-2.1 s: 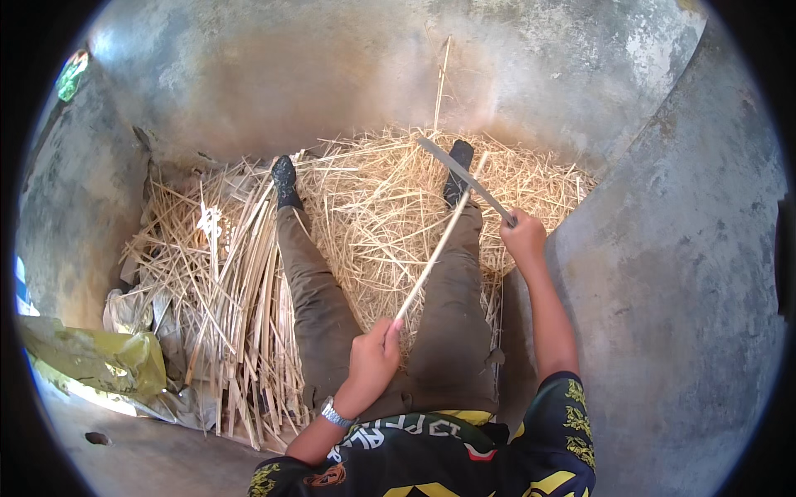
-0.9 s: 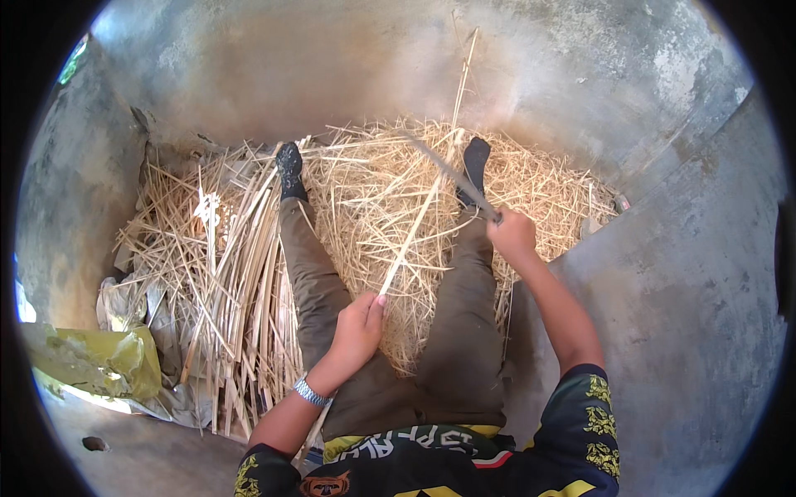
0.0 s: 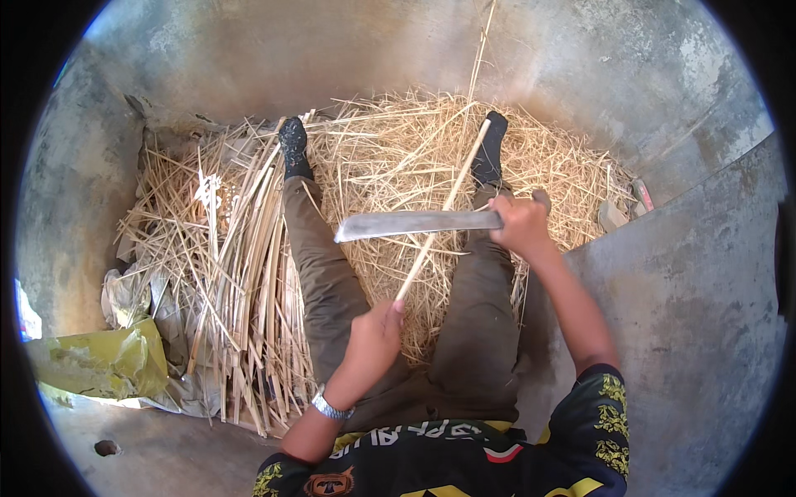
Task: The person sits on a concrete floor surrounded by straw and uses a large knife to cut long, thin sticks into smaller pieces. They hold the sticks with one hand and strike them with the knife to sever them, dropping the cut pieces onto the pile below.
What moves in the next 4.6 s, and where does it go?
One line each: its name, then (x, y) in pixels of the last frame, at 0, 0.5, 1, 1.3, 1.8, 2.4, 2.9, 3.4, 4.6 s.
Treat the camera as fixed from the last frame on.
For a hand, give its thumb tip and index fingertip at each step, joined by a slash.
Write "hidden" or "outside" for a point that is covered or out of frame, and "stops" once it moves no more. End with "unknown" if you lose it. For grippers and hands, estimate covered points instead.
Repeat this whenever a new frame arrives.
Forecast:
machete with curved wooden handle: (438, 221) (472, 184) (479, 218) (470, 215) (438, 243) (440, 244) (447, 246) (470, 168) (572, 196)
long thin bamboo stick: (413, 273) (423, 248) (395, 275) (384, 269) (339, 232) (71, 221) (65, 398) (181, 347) (435, 270)
left hand: (402, 303)/(398, 323) (409, 280)/(418, 298) (394, 272)/(400, 280) (377, 272)/(397, 280) (340, 249)/(342, 249) (121, 242)/(142, 204) (75, 411)/(94, 354) (199, 302)/(224, 271) (350, 398)/(314, 381)
right hand: (497, 210)/(501, 202) (491, 236)/(497, 243) (485, 255)/(491, 261) (483, 255)/(490, 258) (472, 266)/(480, 259) (473, 264)/(477, 257) (475, 265)/(481, 259) (478, 253)/(484, 249) (517, 214)/(501, 222)

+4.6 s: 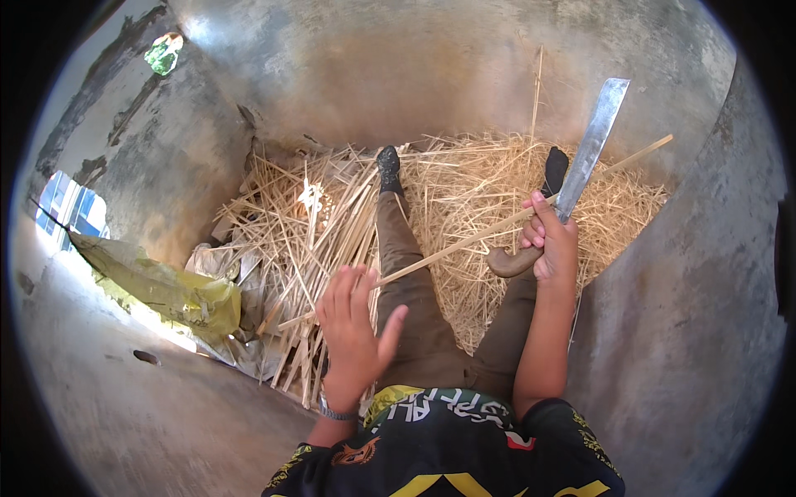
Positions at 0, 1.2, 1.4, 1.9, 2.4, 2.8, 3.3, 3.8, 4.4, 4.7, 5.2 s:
machete with curved wooden handle: (577, 180) (462, 195) (396, 230) (462, 202) (424, 258) (443, 264) (475, 236) (503, 219) (493, 168) (526, 188) (538, 152)
long thin bamboo stick: (479, 236) (410, 166) (407, 158) (461, 214) (454, 206) (451, 211) (483, 219) (474, 213) (453, 195) (472, 210) (488, 229)
left hand: (399, 311)/(377, 285) (390, 272)/(396, 299) (404, 259)/(407, 289) (432, 299)/(427, 330) (422, 320)/(416, 350) (430, 308)/(427, 336) (445, 329)/(439, 356) (440, 326)/(436, 355) (431, 336)/(429, 365) (438, 342)/(433, 370) (442, 342)/(435, 371)
right hand: (536, 194)/(527, 203) (476, 213)/(488, 229) (459, 222)/(466, 228) (486, 230)/(490, 235) (485, 253)/(492, 253) (497, 231)/(509, 232) (530, 217)/(538, 222) (546, 207)/(553, 210) (524, 197)/(530, 202) (544, 198)/(547, 204) (575, 166)/(578, 164)

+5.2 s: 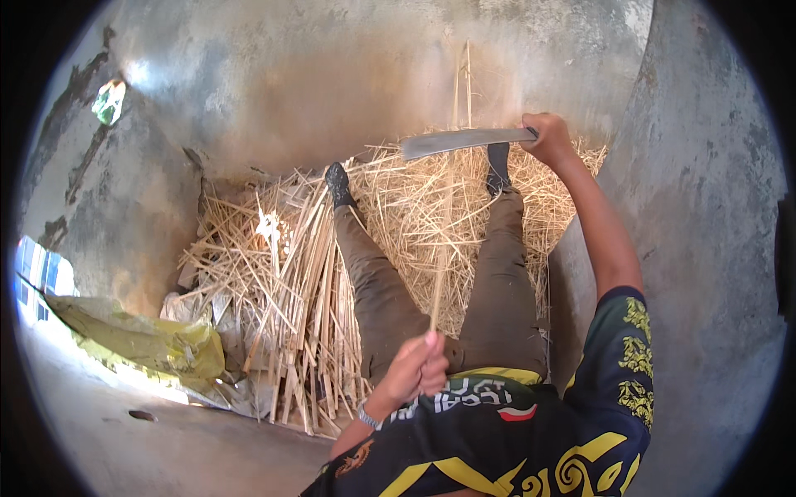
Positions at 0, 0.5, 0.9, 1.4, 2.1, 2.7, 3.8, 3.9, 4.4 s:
machete with curved wooden handle: (479, 137) (487, 134) (459, 165) (440, 226) (476, 140) (449, 212) (454, 174) (484, 150) (536, 144)
long thin bamboo stick: (446, 214) (441, 217) (434, 202) (442, 214) (463, 218) (445, 210) (451, 198) (460, 203) (456, 221)
left hand: (428, 329)/(429, 358) (428, 334)/(428, 363) (421, 332)/(423, 361) (427, 329)/(427, 357) (435, 337)/(433, 366) (431, 340)/(430, 369) (435, 331)/(434, 359) (437, 330)/(435, 357) (414, 324)/(405, 351)
right hand: (516, 142)/(519, 140) (505, 142)/(512, 143) (501, 158)/(505, 156) (485, 193)/(490, 194) (515, 177)/(519, 177) (502, 199)/(503, 194) (507, 169)/(511, 169) (521, 162)/(525, 161) (538, 156)/(543, 161)

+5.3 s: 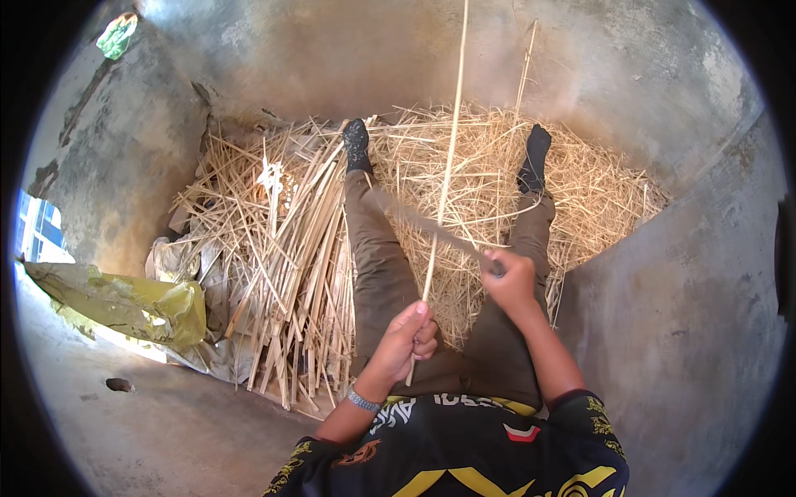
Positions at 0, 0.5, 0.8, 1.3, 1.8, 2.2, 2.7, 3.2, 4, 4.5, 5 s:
machete with curved wooden handle: (448, 236) (431, 282) (431, 292) (429, 251) (434, 185) (494, 157) (511, 130) (583, 83) (553, 123) (561, 181) (560, 170)
long thin bamboo stick: (446, 184) (458, 208) (449, 218) (442, 199) (436, 192) (452, 229) (481, 228) (483, 206) (475, 212) (469, 275) (416, 268)
left hand: (421, 305)/(424, 327) (440, 330)/(440, 355) (437, 325)/(437, 351) (422, 319)/(422, 344) (414, 278)/(413, 305) (413, 339)/(408, 368) (404, 362)/(397, 387) (368, 364)/(355, 386) (373, 366)/(364, 381) (346, 378)/(337, 391) (284, 376)/(278, 389)
right hand: (485, 262)/(492, 262) (481, 278)/(484, 272) (479, 273)/(484, 271) (479, 243)/(484, 240) (483, 203)/(485, 196) (510, 184)/(516, 189) (549, 164)/(557, 166) (607, 140)/(612, 148) (573, 162)/(578, 166) (563, 197)/(569, 203) (579, 199)/(585, 201)

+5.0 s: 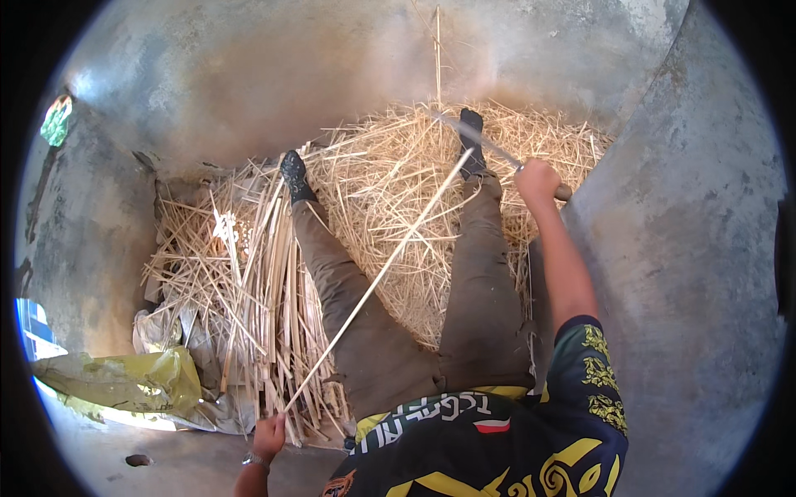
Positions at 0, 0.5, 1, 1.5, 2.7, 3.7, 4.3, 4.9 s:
machete with curved wooden handle: (491, 147) (462, 152) (447, 209) (439, 200) (426, 211) (432, 214) (445, 191) (438, 245)
long thin bamboo stick: (378, 281) (385, 266) (376, 289) (390, 271) (372, 279) (355, 308) (395, 317) (407, 311)
left hand: (283, 416)/(282, 430) (296, 397)/(289, 411) (298, 392)/(289, 402) (300, 340)/(298, 336) (370, 291)/(366, 305) (362, 295)/(357, 309) (399, 303)/(393, 318) (410, 305)/(408, 315)
right hand: (518, 168)/(525, 169) (447, 188)/(455, 199) (422, 232)/(427, 244) (420, 239)/(428, 246) (472, 229)/(476, 226) (466, 235)/(473, 230) (473, 228)/(478, 226) (489, 233)/(494, 232)

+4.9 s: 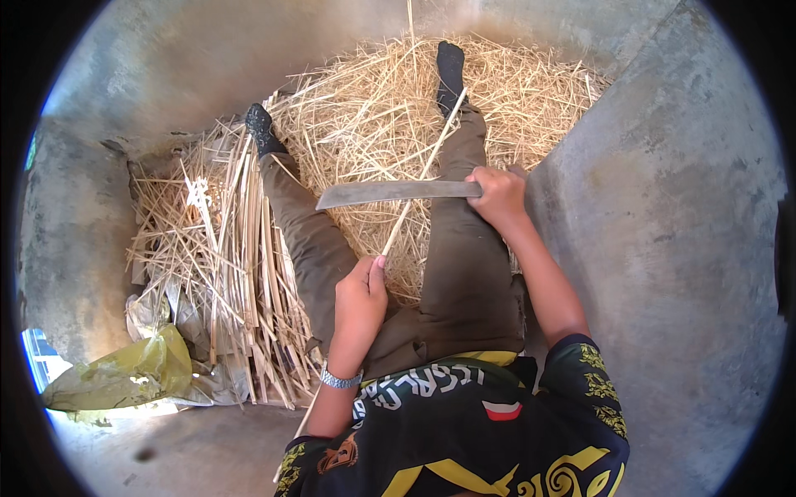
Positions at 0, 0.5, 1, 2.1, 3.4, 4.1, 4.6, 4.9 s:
machete with curved wooden handle: (417, 189) (446, 156) (476, 104) (412, 154) (398, 82) (484, 111) (513, 122) (505, 120)
long thin bamboo stick: (379, 266) (394, 254) (386, 246) (90, 210) (351, 187) (416, 201) (417, 214) (416, 221)
left hand: (382, 260)/(381, 271) (388, 265)/(385, 274) (382, 255)/(381, 266) (98, 223)/(118, 218) (312, 253)/(332, 220) (350, 315)/(339, 294) (304, 344)/(309, 344) (321, 344)/(321, 353)
right hand: (473, 175)/(480, 173) (499, 150)/(499, 146) (491, 117)/(495, 115) (456, 178)/(462, 173) (383, 145)/(385, 156) (438, 145)/(436, 165) (473, 134)/(469, 153) (467, 138)/(465, 157)

